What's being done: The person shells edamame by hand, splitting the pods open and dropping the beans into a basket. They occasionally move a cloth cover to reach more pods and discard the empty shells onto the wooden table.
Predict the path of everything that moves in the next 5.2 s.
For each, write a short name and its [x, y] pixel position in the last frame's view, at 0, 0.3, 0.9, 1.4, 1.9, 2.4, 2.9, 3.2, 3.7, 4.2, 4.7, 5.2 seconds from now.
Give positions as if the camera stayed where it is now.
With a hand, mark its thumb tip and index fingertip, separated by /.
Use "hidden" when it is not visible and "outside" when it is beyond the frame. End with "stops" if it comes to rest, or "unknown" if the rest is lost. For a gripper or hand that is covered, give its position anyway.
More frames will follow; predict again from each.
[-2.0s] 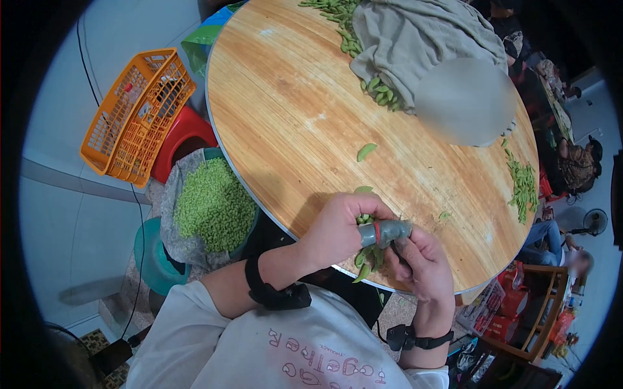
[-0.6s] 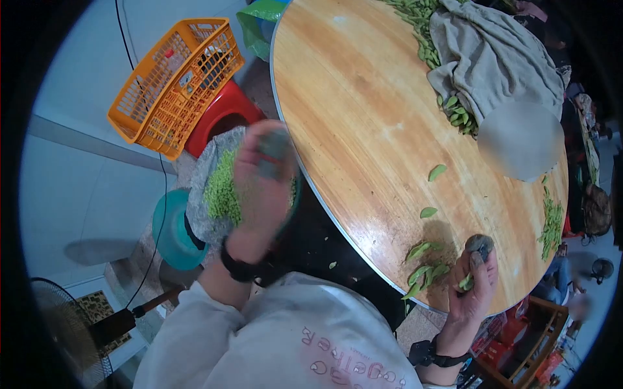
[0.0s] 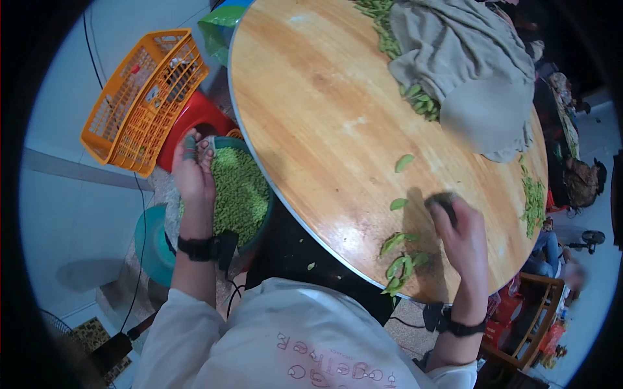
grey cloth cover: [461, 58] [461, 58] [461, 58] [461, 58] [461, 58] [461, 58] [461, 58] [461, 58] [461, 58] [461, 58] [474, 63] [491, 35]
green edamame pod: [404, 162] [407, 159] [409, 167] [419, 162] [476, 257] [454, 260] [431, 246] [430, 244] hidden hidden hidden hidden
bunch of empty edamame shells: [399, 265] [399, 265] [399, 265] [399, 265] [399, 265] [399, 265] [399, 265] [399, 265] [390, 310] hidden hidden hidden
left hand: [191, 139]/[194, 131] [314, 160]/[323, 130] [394, 212]/[420, 193] [400, 179]/[426, 159] [487, 265]/[491, 259] [467, 255]/[467, 254] [438, 264]/[442, 258] [433, 251]/[445, 249] [397, 285]/[419, 285] [228, 185]/[235, 174] [407, 138]/[418, 130] [464, 53]/[459, 32]
right hand: [437, 207]/[438, 205] [407, 169]/[422, 174] [441, 223]/[445, 226] [446, 254]/[445, 255] [484, 269]/[474, 268] [470, 275]/[460, 281] [444, 265]/[436, 268] [442, 257]/[432, 260] [424, 282]/[434, 281] [433, 255]/[437, 252] [492, 135]/[494, 122] [537, 108]/[539, 93]

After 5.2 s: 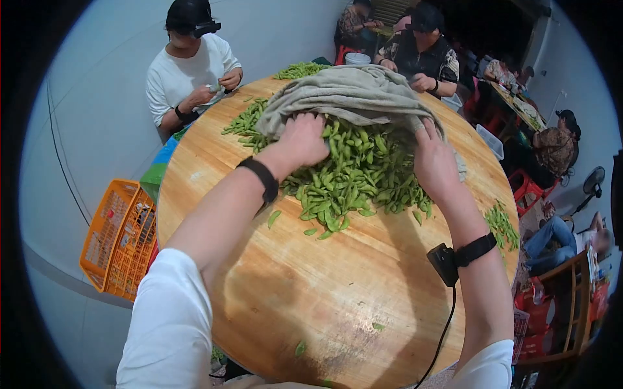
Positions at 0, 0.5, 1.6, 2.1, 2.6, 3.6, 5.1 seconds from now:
grey cloth cover: [355, 97] [363, 103] [363, 103] [348, 144] [354, 141] stops
heap of edamame pods: [352, 170] [349, 177] [339, 274] [332, 269] stops
green edamame pod: hidden hidden hidden hidden [346, 332] [334, 372] hidden
left hand: [323, 144]/[315, 123] [347, 141]/[341, 126] [288, 277]/[321, 251] [274, 190]/[298, 184] [288, 363]/[303, 354] [323, 368]/[326, 361] [288, 372]/[276, 351]
right hand: [424, 149]/[420, 128] [406, 160]/[409, 144] [383, 303]/[380, 285] [391, 317]/[397, 298] [347, 345]/[355, 346] [343, 374]/[332, 376] [331, 380]/[324, 383]

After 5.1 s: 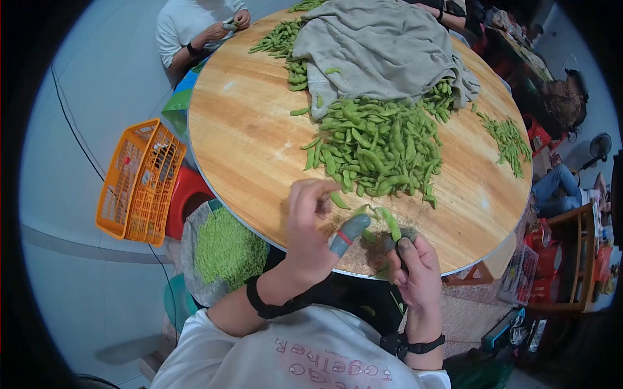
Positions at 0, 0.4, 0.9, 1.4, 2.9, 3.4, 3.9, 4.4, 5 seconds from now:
green edamame pod: [391, 224] [381, 232] [381, 228] [411, 214] hidden hidden hidden hidden hidden
left hand: [364, 226]/[350, 201] [375, 255]/[374, 239] [356, 213]/[360, 210] [349, 252]/[360, 250] [368, 253]/[373, 246] [347, 236]/[358, 231] [339, 238]/[338, 217] [329, 227]/[335, 209] [306, 187]/[317, 173]
right hand: [403, 240]/[395, 245] [386, 258]/[392, 255] [396, 242]/[388, 247] [421, 235]/[416, 235] [387, 257]/[387, 248] [372, 252]/[372, 251] [357, 237]/[358, 228] [351, 213]/[354, 216] [330, 212]/[334, 215]

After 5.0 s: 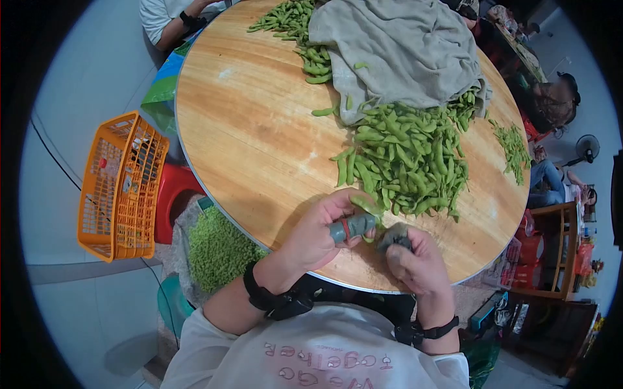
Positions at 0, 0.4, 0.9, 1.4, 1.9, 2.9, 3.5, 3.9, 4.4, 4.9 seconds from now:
green edamame pod: [368, 206] [380, 245] [409, 254] [417, 270] [418, 274] hidden hidden hidden hidden hidden
green edamame pod: hidden hidden hidden hidden hidden [457, 216] [434, 260] [434, 244] [430, 252] [438, 254]
left hand: [365, 225]/[373, 207] [372, 240]/[384, 212] [404, 255]/[408, 221] [418, 262]/[417, 259] [418, 267]/[413, 268] [392, 314]/[410, 307] [430, 256]/[431, 251] [433, 256]/[432, 251] [430, 268]/[432, 259] [431, 262]/[436, 256]
right hand: [388, 249]/[386, 248] [412, 239]/[403, 235] [431, 250]/[427, 246] [418, 278]/[417, 274] [423, 274]/[414, 277] [457, 229]/[463, 223] [443, 262]/[428, 269] [440, 263]/[429, 268] [430, 269]/[423, 266] [437, 266]/[431, 265]

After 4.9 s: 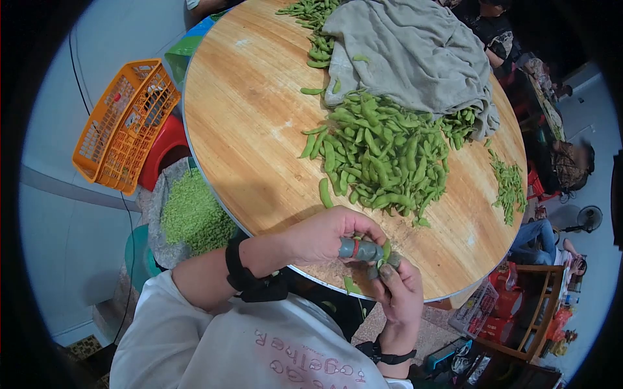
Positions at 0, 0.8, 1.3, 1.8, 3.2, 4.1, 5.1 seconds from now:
green edamame pod: [385, 253] [384, 280] hidden hidden hidden hidden hidden
left hand: [373, 257]/[381, 253] [380, 268]/[386, 262] [363, 259]/[375, 252] [371, 267]/[382, 257] [365, 255]/[372, 245] [374, 258]/[378, 249] [380, 247]/[384, 229]
right hand: [382, 268]/[375, 265] [391, 280]/[378, 275] [418, 231]/[422, 230] [377, 267]/[383, 260] [386, 255]/[377, 259] [374, 274]/[371, 275] [383, 255]/[377, 256]

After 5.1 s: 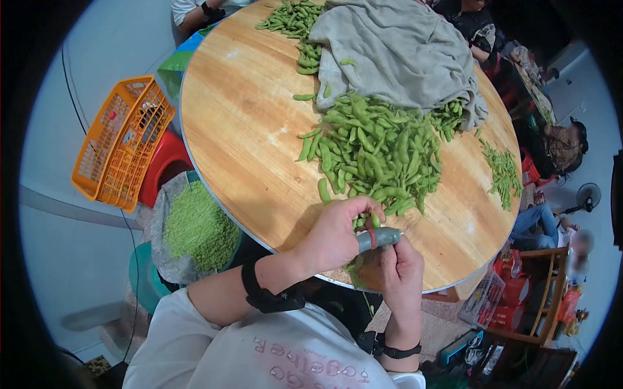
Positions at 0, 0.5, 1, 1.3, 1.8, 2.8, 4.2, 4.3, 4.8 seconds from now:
left hand: [382, 237]/[383, 220] [377, 224]/[384, 213] [374, 221]/[376, 221] [372, 250]/[375, 250] [366, 227]/[373, 220] [364, 225]/[371, 214] [368, 257]/[376, 235] [365, 254]/[374, 232] [378, 245]/[384, 225]
right hand: [385, 246]/[380, 247] [391, 233]/[386, 242] [377, 239]/[385, 232] [384, 242]/[386, 234] [374, 247]/[388, 236] [367, 250]/[376, 253] [388, 255]/[379, 253] [391, 256]/[378, 253] [390, 247]/[389, 252]

